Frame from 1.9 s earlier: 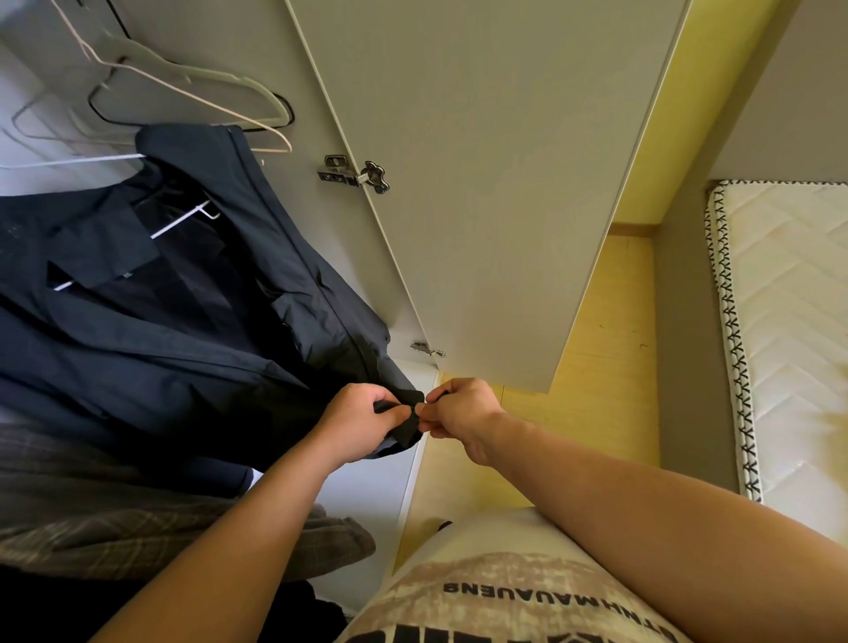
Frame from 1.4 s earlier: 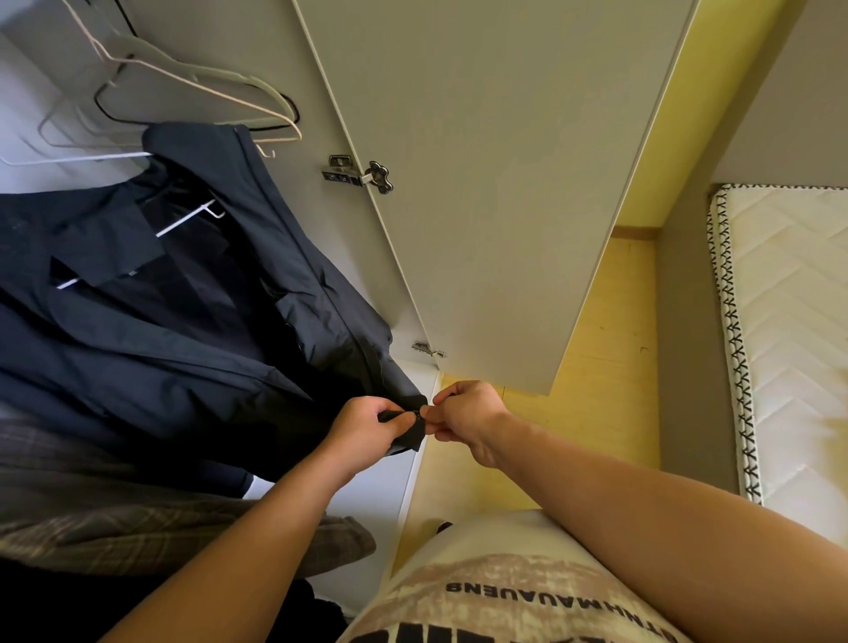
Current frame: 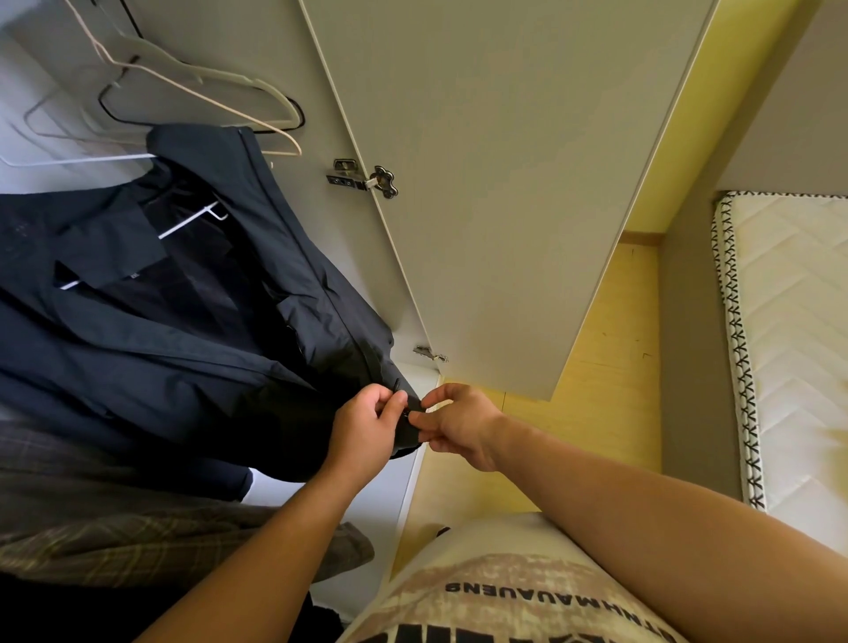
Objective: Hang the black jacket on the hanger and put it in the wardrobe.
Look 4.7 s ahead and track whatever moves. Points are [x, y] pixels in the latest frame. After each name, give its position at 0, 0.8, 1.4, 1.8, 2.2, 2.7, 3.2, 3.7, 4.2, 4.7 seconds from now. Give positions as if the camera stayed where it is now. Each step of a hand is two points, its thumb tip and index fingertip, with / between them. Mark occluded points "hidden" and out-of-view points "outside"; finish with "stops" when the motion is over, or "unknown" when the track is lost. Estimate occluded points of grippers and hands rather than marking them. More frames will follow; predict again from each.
black zip-up jacket: [209, 312] [202, 309] [221, 304] [254, 323] [274, 347] [280, 352] [277, 347] [275, 346] [266, 347] [277, 346]
left hand: [400, 391]/[399, 410] [373, 375]/[369, 392] [408, 425]/[397, 435] [432, 457]/[421, 458] [439, 468]/[428, 464] [415, 452]/[404, 453] [415, 459]/[411, 469] [409, 459]/[415, 466] [408, 459]/[411, 464] [398, 449]/[395, 455]
right hand: [407, 416]/[419, 406] [411, 401]/[420, 393] [423, 426]/[425, 430] [456, 478]/[452, 476] [448, 493]/[449, 499] [445, 470]/[445, 470] [433, 465]/[427, 464] [429, 473]/[431, 467] [427, 472]/[428, 465] [419, 471]/[422, 462]

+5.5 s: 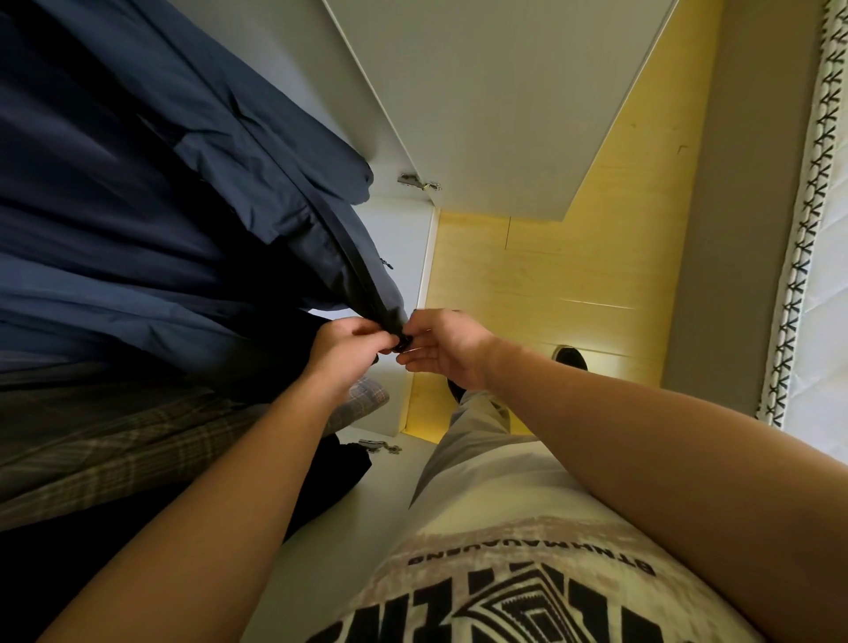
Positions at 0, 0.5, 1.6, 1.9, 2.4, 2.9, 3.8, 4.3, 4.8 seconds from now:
black zip-up jacket: [166, 209] [163, 210] [160, 195] [161, 190] [161, 191] [159, 190] [170, 194] stops
left hand: [395, 337]/[392, 336] [375, 315]/[377, 327] [383, 297]/[385, 303] [387, 295]/[387, 301] [387, 295]/[387, 302] [388, 289]/[389, 300] [371, 306]/[367, 301] [383, 302]/[390, 306] [381, 301]/[387, 303]
right hand: [401, 334]/[397, 339] [411, 336]/[422, 347] [396, 309]/[407, 322] [397, 316]/[406, 330] [396, 323]/[413, 334] [405, 320]/[416, 330] [418, 302]/[414, 315] [407, 296]/[405, 309] [403, 302]/[402, 317]

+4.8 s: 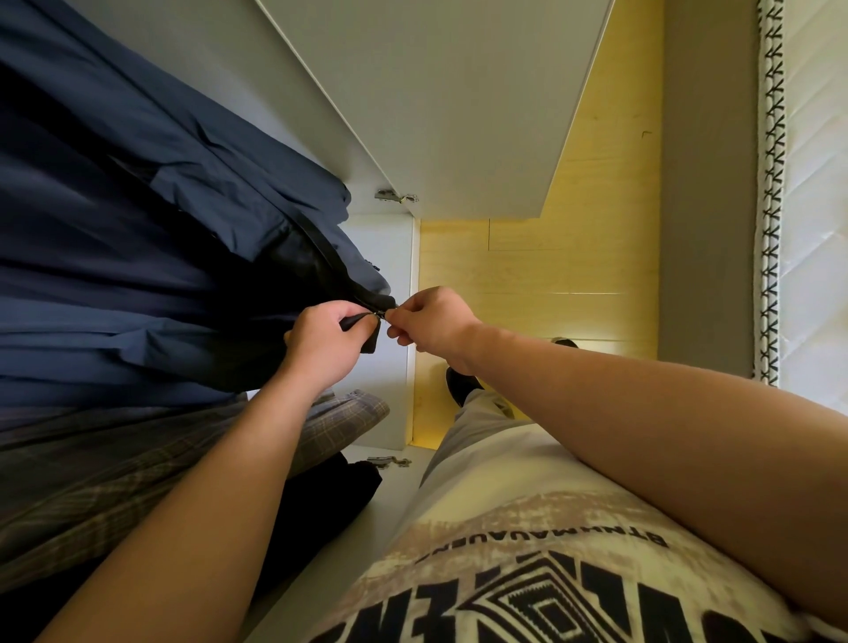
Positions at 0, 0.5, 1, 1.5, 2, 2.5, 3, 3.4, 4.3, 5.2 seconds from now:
black zip-up jacket: [152, 236] [154, 238] [158, 235] [156, 233] [149, 232] [150, 235] [144, 229] [142, 228] [135, 230] [102, 239]
left hand: [370, 314]/[377, 315] [386, 326]/[383, 329] [397, 331]/[385, 340] [404, 325]/[394, 338] [390, 331]/[389, 334] [398, 330]/[394, 335] [386, 330]/[361, 311] [394, 326]/[388, 314] [355, 294]/[355, 313] [333, 308]/[332, 322]
right hand: [392, 312]/[394, 327] [390, 316]/[393, 329] [396, 325]/[397, 332] [399, 323]/[401, 330] [397, 319]/[399, 327] [400, 322]/[401, 328] [395, 317]/[395, 326] [403, 307]/[399, 328] [389, 302]/[385, 316] [381, 315]/[377, 319]

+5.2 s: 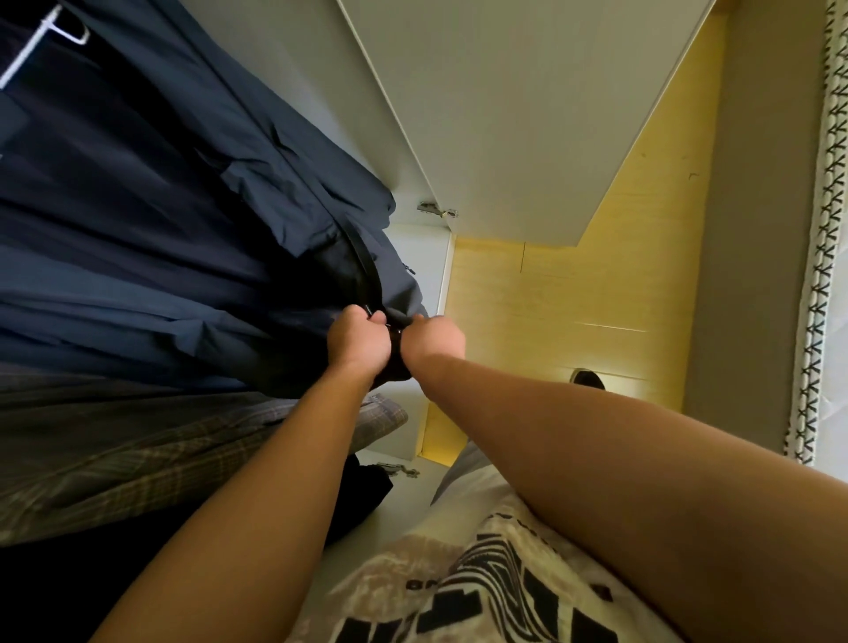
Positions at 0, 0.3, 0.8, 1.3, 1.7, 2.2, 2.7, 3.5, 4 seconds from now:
black zip-up jacket: [179, 219] [182, 219] [205, 215] [202, 210] [198, 206] [192, 205] [185, 204] [177, 196] [173, 192]
left hand: [375, 309]/[371, 321] [405, 301]/[398, 311] [401, 285]/[395, 294] [377, 285]/[376, 295] [383, 289]/[383, 309] [397, 301]/[399, 307] [375, 278]/[388, 307] [376, 277]/[377, 300] [353, 270]/[362, 296]
right hand: [420, 321]/[414, 324] [439, 325]/[437, 322] [447, 323]/[448, 316] [435, 285]/[417, 310] [430, 293]/[417, 311] [406, 333]/[423, 303] [411, 291]/[413, 293] [425, 283]/[430, 280] [426, 276]/[427, 273]

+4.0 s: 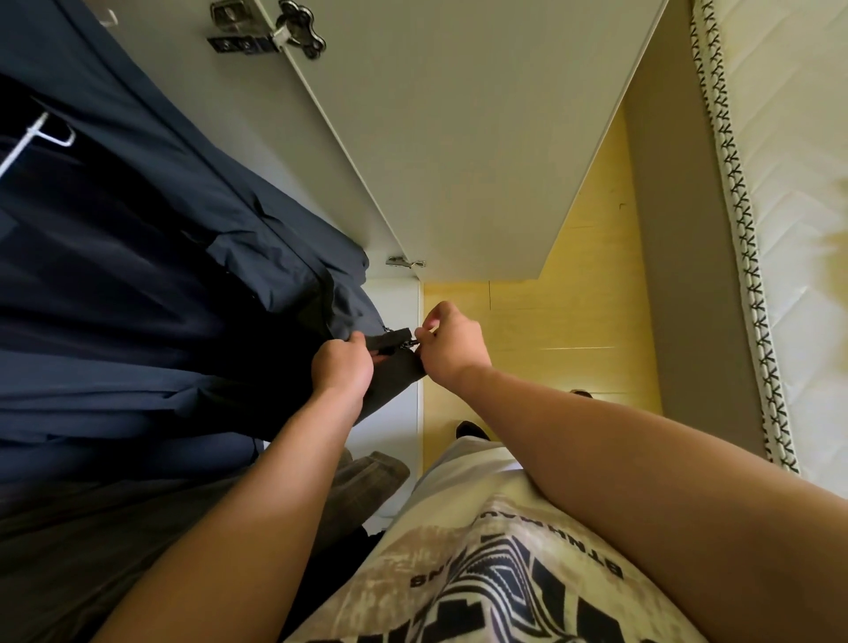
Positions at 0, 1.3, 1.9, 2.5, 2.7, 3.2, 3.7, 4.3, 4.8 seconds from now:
black zip-up jacket: [170, 285] [146, 299] [135, 294] [171, 317] [176, 324] [74, 312] [33, 312] [21, 314] [119, 302]
left hand: [354, 335]/[364, 358] [334, 359]/[334, 346] [380, 341]/[401, 359] [391, 357]/[403, 380] [396, 363]/[415, 389] [356, 336]/[359, 354] [337, 327]/[348, 350] [300, 395]/[299, 362] [299, 333]/[309, 328]
right hand: [427, 330]/[428, 327] [453, 350]/[461, 368] [388, 346]/[388, 356] [413, 381]/[429, 394] [421, 381]/[436, 384] [383, 353]/[366, 352] [353, 360]/[358, 346] [347, 348]/[346, 340] [345, 316]/[352, 313]

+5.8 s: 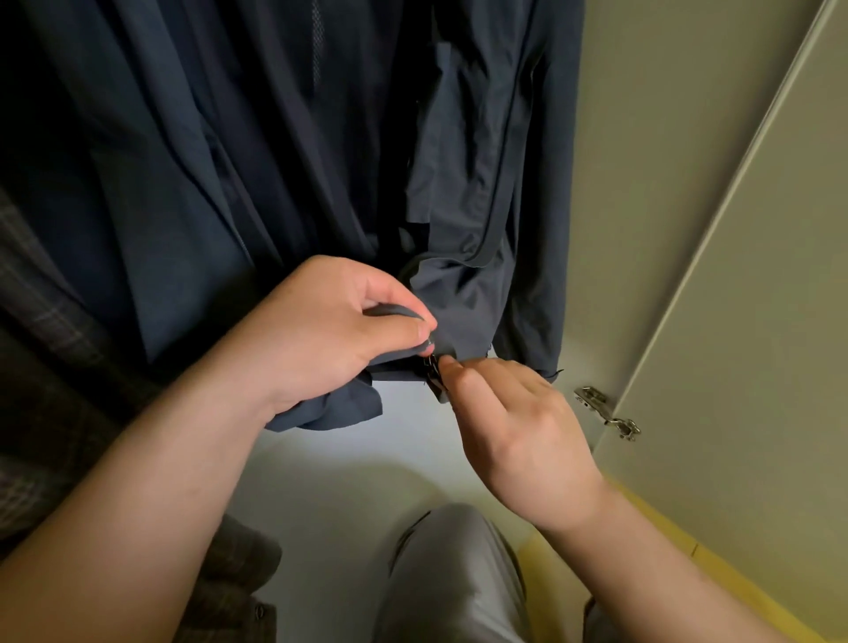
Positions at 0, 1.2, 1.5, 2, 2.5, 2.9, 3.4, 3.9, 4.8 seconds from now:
black zip-up jacket: [318, 146] [297, 166] [292, 169] [286, 167] [280, 155] [277, 146] [273, 147] [271, 150] [270, 158]
left hand: [420, 334]/[437, 329] [402, 354]/[394, 291] [403, 363]/[397, 302] [397, 337]/[378, 270] [376, 337]/[368, 276] [376, 340]/[372, 275] [372, 339]/[375, 280] [368, 342]/[375, 275] [375, 346]/[373, 287]
right hand: [478, 379]/[456, 362] [462, 376]/[440, 374] [457, 360]/[441, 373] [450, 362]/[431, 369] [441, 370]/[427, 369] [435, 370]/[423, 370] [430, 364]/[419, 367] [434, 355]/[417, 358] [421, 353]/[414, 358]

